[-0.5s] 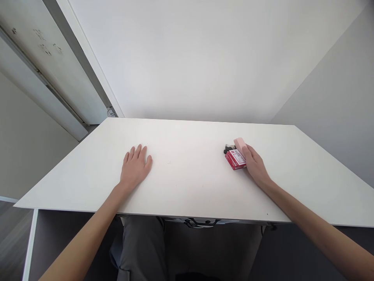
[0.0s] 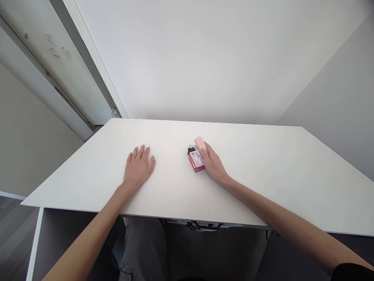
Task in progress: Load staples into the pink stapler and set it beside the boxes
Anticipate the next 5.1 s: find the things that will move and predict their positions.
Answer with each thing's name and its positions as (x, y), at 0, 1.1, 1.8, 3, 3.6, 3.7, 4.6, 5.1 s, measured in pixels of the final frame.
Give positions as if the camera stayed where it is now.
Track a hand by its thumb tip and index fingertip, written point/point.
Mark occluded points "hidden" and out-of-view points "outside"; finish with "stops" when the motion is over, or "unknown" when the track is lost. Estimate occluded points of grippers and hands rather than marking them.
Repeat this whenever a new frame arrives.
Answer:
pink stapler: (201, 146) (194, 146) (194, 146) (194, 151) stops
red and white staple box: (198, 158) (191, 159) (191, 158) (134, 148) (146, 144) stops
red and white staple box: (195, 164) (189, 164) (191, 163) (136, 152) (136, 148) stops
red and white staple box: (195, 168) (189, 169) (193, 166) (139, 155) (128, 154) stops

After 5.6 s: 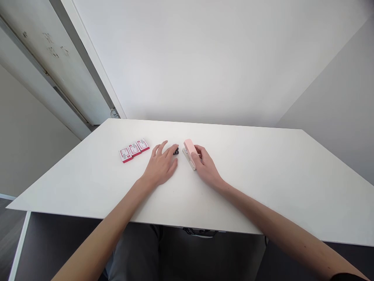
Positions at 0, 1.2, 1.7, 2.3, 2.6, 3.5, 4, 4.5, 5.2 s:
pink stapler: (190, 153) (185, 160) (186, 162) (192, 161) (192, 161) (185, 163) (183, 158) (183, 155) (180, 156)
black binder clip: (176, 151) (146, 144) stops
left hand: (176, 159)/(179, 146) (182, 165)/(182, 161) (186, 171)/(186, 169) (189, 174)/(188, 171) (189, 173)/(187, 173) (172, 155)/(170, 158) (152, 148)/(152, 153) (172, 153)/(168, 153) (180, 161)/(180, 154)
right hand: (193, 153)/(191, 147) (189, 167)/(187, 163) (189, 170)/(185, 163) (190, 172)/(187, 164) (190, 172)/(185, 162) (185, 164)/(184, 158) (187, 160)/(184, 148) (187, 161)/(187, 142) (185, 165)/(181, 165)

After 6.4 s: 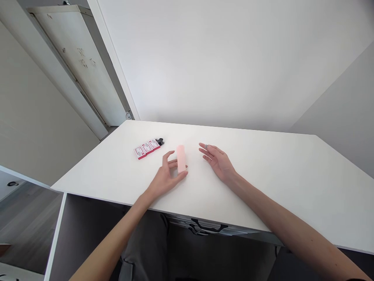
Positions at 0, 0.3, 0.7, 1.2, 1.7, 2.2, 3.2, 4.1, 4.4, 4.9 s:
pink stapler: (182, 158) (138, 168) (123, 155) stops
red and white staple box: (154, 144) (154, 144) (154, 144) (154, 144) (155, 144) (163, 152) (176, 161) (182, 169) (184, 171) (194, 175)
strip of metal staples: (206, 147) (204, 148) (203, 149) (200, 151) (199, 152) (198, 153) (192, 159) (192, 160) (192, 160) (187, 164)
left hand: (187, 172)/(175, 153) (147, 178)/(134, 162) (135, 162)/(118, 152) (153, 164)/(148, 147) (162, 158)/(156, 144) (166, 156)/(163, 146) (176, 166)/(174, 161) (181, 174)/(180, 165) (179, 168)/(176, 159) (180, 165)/(184, 159)
right hand: (208, 146)/(206, 149) (207, 147)/(205, 150) (206, 148)/(202, 151) (203, 150)/(200, 154) (201, 151)/(199, 156) (200, 151)/(198, 157) (194, 157)/(192, 161) (193, 159)/(192, 163) (194, 157)/(193, 163) (189, 165)/(186, 166)

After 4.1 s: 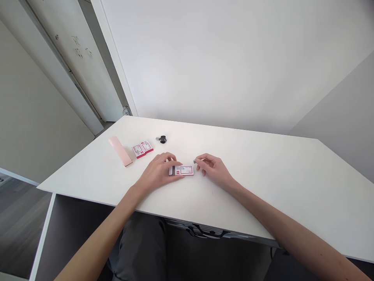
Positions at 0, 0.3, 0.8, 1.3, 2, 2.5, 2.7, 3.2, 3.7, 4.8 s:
red and white staple box: (184, 170) (185, 173) (197, 177) (197, 179) (195, 177) (196, 177) (196, 177) (198, 171) (200, 168) (196, 170)
strip of metal staples: (195, 161) (195, 162) (189, 166) (187, 171) hidden hidden hidden hidden hidden hidden
left hand: (183, 176)/(181, 166) (180, 170)/(177, 160) (182, 167)/(186, 159) (183, 166)/(187, 160) (188, 171)/(191, 161) (194, 173)/(194, 161) (194, 176)/(193, 162) (193, 177)/(191, 170) (191, 174)/(187, 166) (194, 178)/(187, 171)
right hand: (196, 160)/(195, 164) (197, 158)/(196, 164) (192, 167)/(188, 167) (192, 169)/(188, 166) (195, 168)/(189, 165) (197, 167)/(190, 164) (197, 167)/(191, 164) (194, 172)/(192, 164) (197, 173)/(192, 165) (193, 176)/(190, 169)

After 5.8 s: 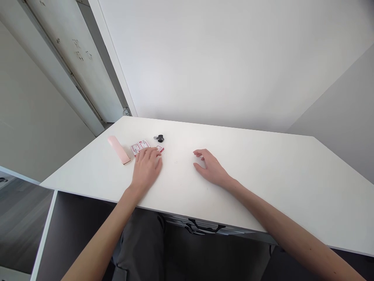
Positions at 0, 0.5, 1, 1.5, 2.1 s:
red and white staple box: (159, 149) (149, 150) (146, 151) stops
left hand: (159, 158)/(161, 156) (157, 159)/(158, 153) (160, 168)/(164, 174) stops
right hand: (196, 164)/(193, 155) (196, 165)/(193, 156) (197, 164)/(192, 164) stops

